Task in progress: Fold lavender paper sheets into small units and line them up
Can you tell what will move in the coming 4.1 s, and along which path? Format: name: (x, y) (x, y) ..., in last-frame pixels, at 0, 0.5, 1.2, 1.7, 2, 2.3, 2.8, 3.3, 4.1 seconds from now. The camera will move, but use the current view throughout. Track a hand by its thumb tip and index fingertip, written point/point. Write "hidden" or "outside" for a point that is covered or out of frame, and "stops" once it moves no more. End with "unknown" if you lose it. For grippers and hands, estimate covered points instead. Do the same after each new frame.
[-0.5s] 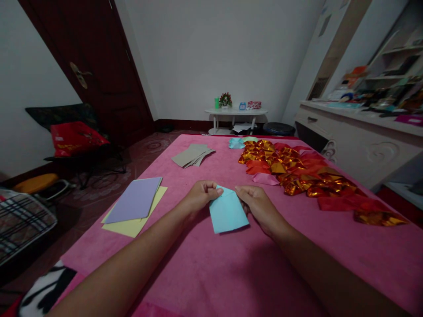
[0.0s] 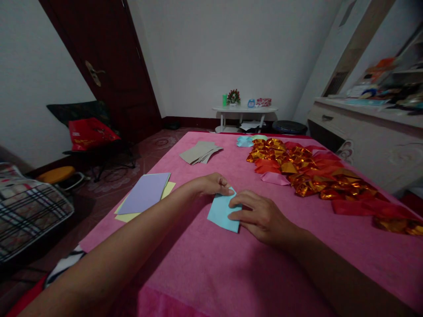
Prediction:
left hand: (237, 196)/(227, 199) (230, 218)/(234, 216) (217, 233)/(227, 228) (216, 232)/(229, 225) (219, 232)/(230, 225) (220, 232)/(229, 226) (219, 236)/(229, 233) (207, 218)/(221, 220) (230, 225)/(235, 225)
right hand: (240, 218)/(230, 220) (235, 224)/(230, 229) (240, 219)/(240, 224) (240, 217)/(242, 223) (240, 215)/(242, 223) (240, 216)/(242, 223) (240, 216)/(235, 220) (229, 221)/(227, 226) (246, 216)/(239, 219)

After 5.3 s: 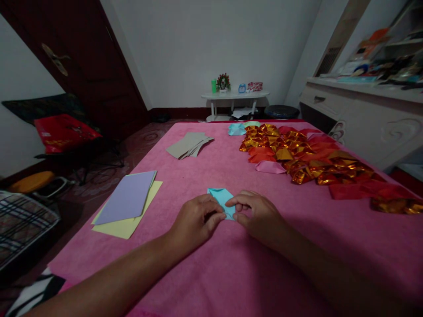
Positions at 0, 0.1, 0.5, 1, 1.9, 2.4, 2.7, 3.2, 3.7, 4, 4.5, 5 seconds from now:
light blue folded paper: (223, 201) (223, 201) (224, 201) (224, 201) (223, 200) (222, 199) (219, 202) (220, 204) (223, 198) (227, 198) (231, 197) (229, 194)
left hand: (224, 215)/(225, 219) (222, 214)/(222, 218) (224, 215)/(223, 211) (223, 215)/(222, 219) (222, 212)/(219, 216) (223, 212)/(220, 215) (204, 195)/(214, 189) (202, 200)/(219, 197) (209, 203)/(220, 201) (215, 207)/(223, 203) (221, 202)/(225, 201) (219, 192)/(216, 195)
right hand: (239, 214)/(227, 207) (240, 214)/(231, 207) (240, 214)/(233, 210) (241, 216)/(233, 212) (236, 215)/(232, 213) (233, 215)/(229, 213) (231, 215)/(232, 222) (232, 215)/(234, 220) (241, 207)/(238, 214) (247, 204)/(240, 209) (245, 205)/(240, 202) (243, 192)/(246, 200)

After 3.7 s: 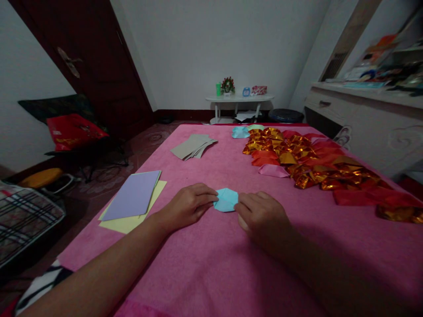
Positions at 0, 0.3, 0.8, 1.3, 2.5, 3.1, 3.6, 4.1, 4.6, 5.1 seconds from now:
light blue folded paper: (226, 200) (230, 200) (233, 199) (232, 195) (235, 185) (233, 192) (231, 185) (234, 176) (234, 175) (237, 178)
left hand: (212, 204)/(223, 202) (218, 208)/(226, 204) (224, 204)/(228, 203) (222, 193)/(218, 197) (231, 182)/(231, 192) (230, 183)/(226, 194) (225, 177)/(223, 180) (222, 175)/(223, 173) (221, 176)/(224, 171) (222, 174)/(224, 180)
right hand: (243, 209)/(241, 216) (249, 206)/(243, 211) (247, 207)/(242, 205) (246, 195)/(249, 202) (242, 182)/(242, 187) (238, 183)/(242, 197) (240, 180)/(242, 184) (253, 173)/(249, 175) (251, 174)/(247, 171) (241, 185)/(241, 180)

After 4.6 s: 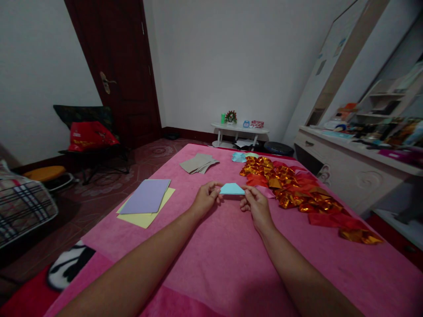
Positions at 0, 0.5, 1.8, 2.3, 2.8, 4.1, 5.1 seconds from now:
left hand: (222, 189)/(224, 186) (223, 187)/(224, 192) (228, 197)/(228, 195) (229, 198)/(228, 197) (227, 193)/(226, 191) (226, 198)/(232, 194) (221, 193)/(220, 195)
right hand: (245, 189)/(242, 188) (237, 198)/(237, 195) (237, 200)/(236, 195) (235, 200)/(236, 199) (239, 195)/(241, 193) (237, 198)/(234, 195) (239, 197)/(239, 201)

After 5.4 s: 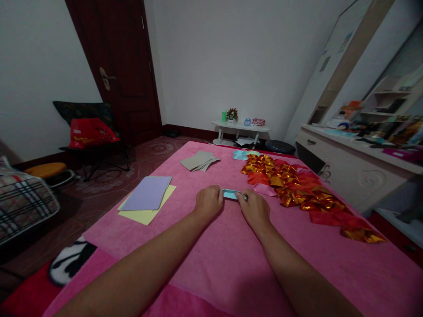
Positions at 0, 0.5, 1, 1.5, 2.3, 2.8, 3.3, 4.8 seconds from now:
light blue folded paper: (230, 195) (231, 195) (234, 197) (231, 195) (231, 196) (234, 196) (230, 194) (233, 186)
left hand: (222, 191)/(219, 196) (227, 191)/(218, 197) (231, 197)/(225, 202) (226, 192)/(223, 200) (226, 188)/(222, 198) (228, 191)/(224, 203) (224, 186)/(222, 199) (225, 189)/(225, 192)

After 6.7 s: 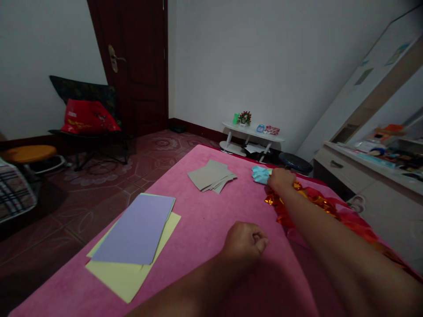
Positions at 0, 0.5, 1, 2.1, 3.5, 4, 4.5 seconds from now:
lavender paper sheet: (137, 227) (137, 227) (137, 227) hidden (275, 284) (273, 280) (264, 271)
left hand: (266, 242)/(270, 246) (263, 236)/(265, 240) (258, 244)/(260, 242) unknown
right hand: (273, 177)/(275, 174) (267, 232)/(263, 229) (267, 248)/(261, 248) (267, 250)/(262, 250) (307, 307)/(293, 302) (287, 282)/(298, 298) (278, 269)/(281, 275)

